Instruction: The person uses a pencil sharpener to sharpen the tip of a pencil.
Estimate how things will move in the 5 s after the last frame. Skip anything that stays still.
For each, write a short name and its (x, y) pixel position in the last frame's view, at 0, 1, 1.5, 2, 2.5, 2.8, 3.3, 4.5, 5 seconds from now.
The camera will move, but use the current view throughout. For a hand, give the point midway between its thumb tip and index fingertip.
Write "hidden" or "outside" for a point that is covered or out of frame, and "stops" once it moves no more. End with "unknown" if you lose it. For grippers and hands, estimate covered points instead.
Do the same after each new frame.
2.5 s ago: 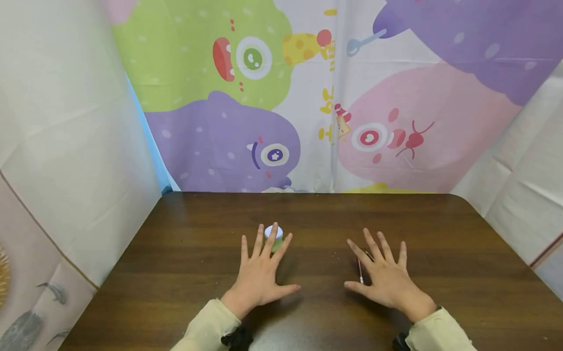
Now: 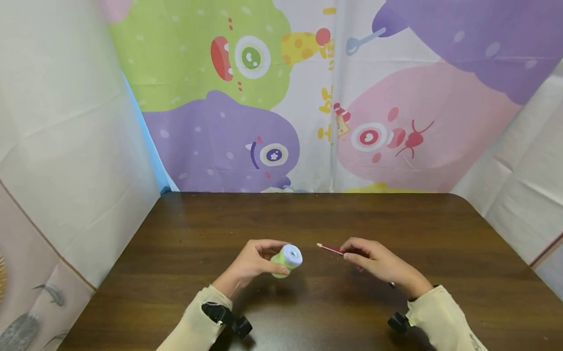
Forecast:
green pencil sharpener with lavender lid: (286, 260) (296, 265) (295, 265) (294, 267) (293, 268) (295, 270) (290, 263) (292, 265) (289, 262)
red pencil: (342, 253) (328, 263) (325, 261) (324, 267) (323, 270) (325, 273) (321, 262) (321, 264) (318, 259)
left hand: (287, 255) (294, 260) (295, 258) (295, 259) (295, 260) (296, 262) (290, 253) (294, 256) (290, 253)
right hand: (337, 252) (321, 262) (315, 258) (318, 263) (316, 268) (315, 271) (319, 256) (316, 256) (307, 255)

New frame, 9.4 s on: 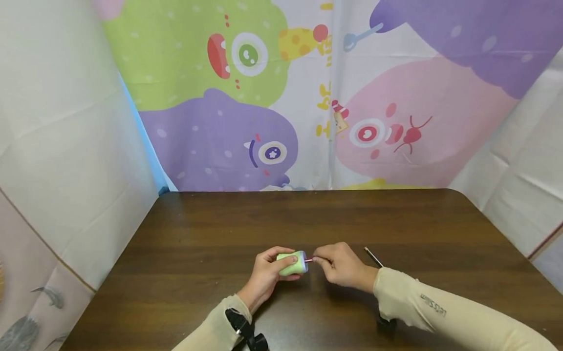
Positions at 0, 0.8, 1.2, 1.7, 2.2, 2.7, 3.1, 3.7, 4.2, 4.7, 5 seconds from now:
red pencil: (321, 258) (322, 258) (322, 259) (321, 258) (321, 261) (322, 261) (323, 267) (319, 260) (319, 261) (324, 270) (321, 264)
right hand: (310, 256) (316, 255) (313, 256) (314, 259) (315, 259) (314, 257) (316, 263) (315, 254) (310, 262) (314, 267) (316, 260)

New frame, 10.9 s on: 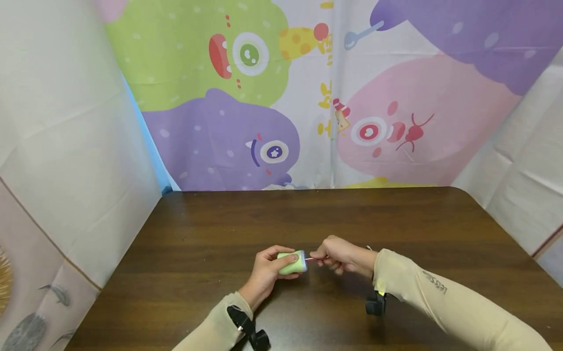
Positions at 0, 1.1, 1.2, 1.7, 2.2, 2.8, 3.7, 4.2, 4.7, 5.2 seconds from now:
red pencil: (321, 257) (320, 259) (320, 259) (323, 263) (325, 266) (327, 268) (325, 266) (320, 257) (320, 255) (323, 263)
right hand: (313, 257) (308, 259) (309, 259) (315, 263) (318, 266) (324, 267) (320, 265) (311, 257) (312, 251) (318, 259)

